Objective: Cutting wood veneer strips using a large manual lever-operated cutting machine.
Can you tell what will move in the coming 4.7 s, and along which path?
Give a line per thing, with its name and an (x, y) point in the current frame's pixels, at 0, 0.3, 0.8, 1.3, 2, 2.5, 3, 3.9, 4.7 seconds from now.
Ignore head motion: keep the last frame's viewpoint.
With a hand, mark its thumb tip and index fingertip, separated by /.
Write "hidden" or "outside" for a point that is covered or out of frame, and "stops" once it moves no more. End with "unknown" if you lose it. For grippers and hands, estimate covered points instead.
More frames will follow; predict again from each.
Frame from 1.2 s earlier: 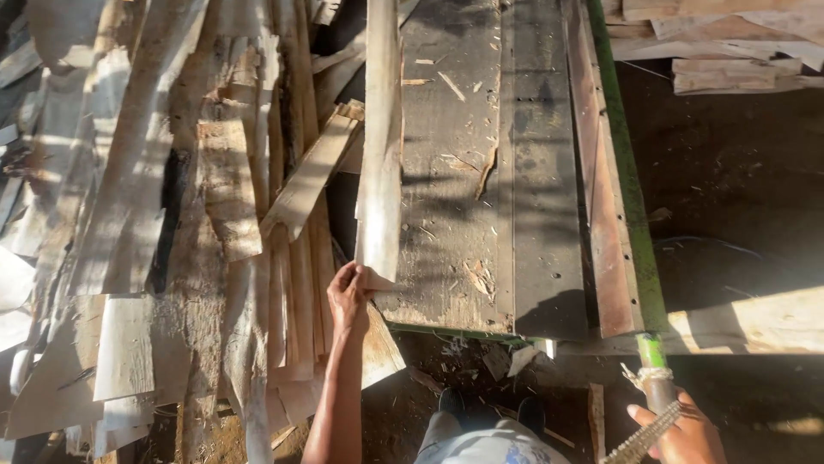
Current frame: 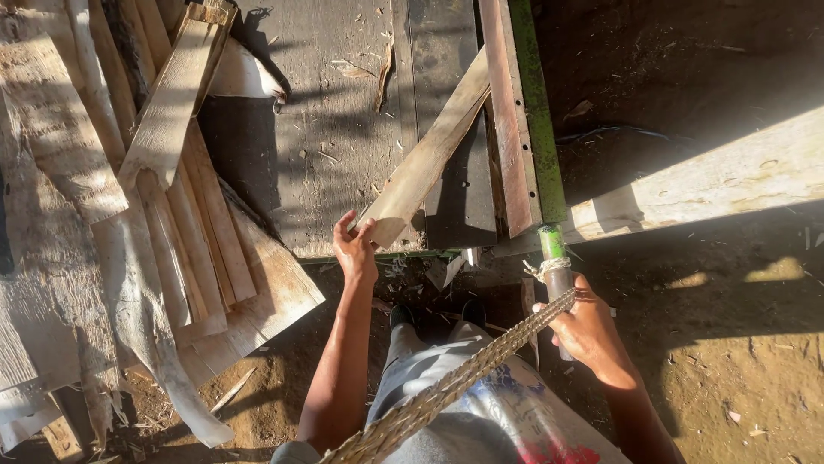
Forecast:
pale wood veneer strip: (426, 157) (443, 168) (427, 166) (386, 164) (393, 180) (390, 180) (461, 133) (467, 129) (419, 118)
green cutter lever with blade: (528, 129) (526, 130) (517, 128) (523, 134) (511, 139) (516, 130) (510, 120) (500, 147) (507, 128)
left hand: (373, 222)/(355, 213) (370, 187)/(343, 165) (336, 176)/(324, 168) (273, 173)/(256, 161) (299, 188)/(293, 172) (356, 272)/(353, 267) (457, 215)/(445, 206) (470, 221)/(463, 218) (425, 206)/(418, 209)
right hand: (537, 305)/(551, 286) (534, 307)/(550, 288) (534, 309)/(549, 286) (533, 307)/(551, 286) (511, 308)/(528, 292) (531, 309)/(544, 295) (525, 305)/(540, 287) (508, 301)/(525, 286) (518, 303)/(531, 287)

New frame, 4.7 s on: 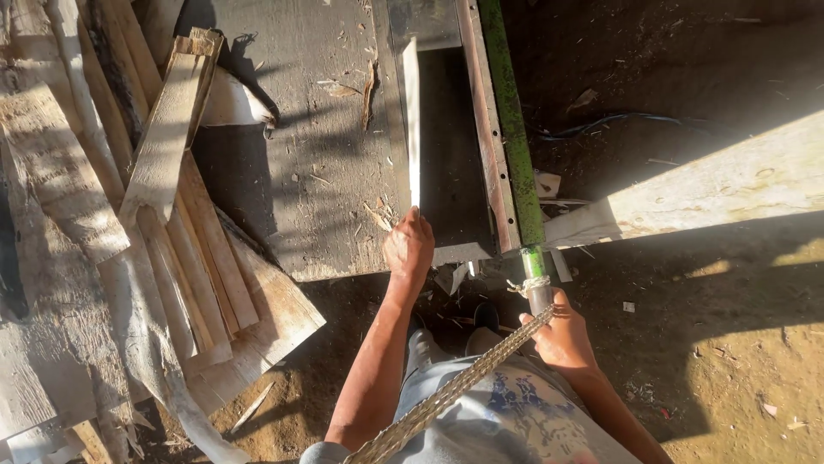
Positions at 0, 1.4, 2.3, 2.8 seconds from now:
pale wood veneer strip: (412, 129) (466, 145) (453, 147) (311, 159)
green cutter lever with blade: (502, 135) (504, 154) (492, 153) (496, 138)
left hand: (423, 219)/(417, 221) (464, 222)/(458, 218) (459, 223)/(456, 222) (395, 234)/(388, 236)

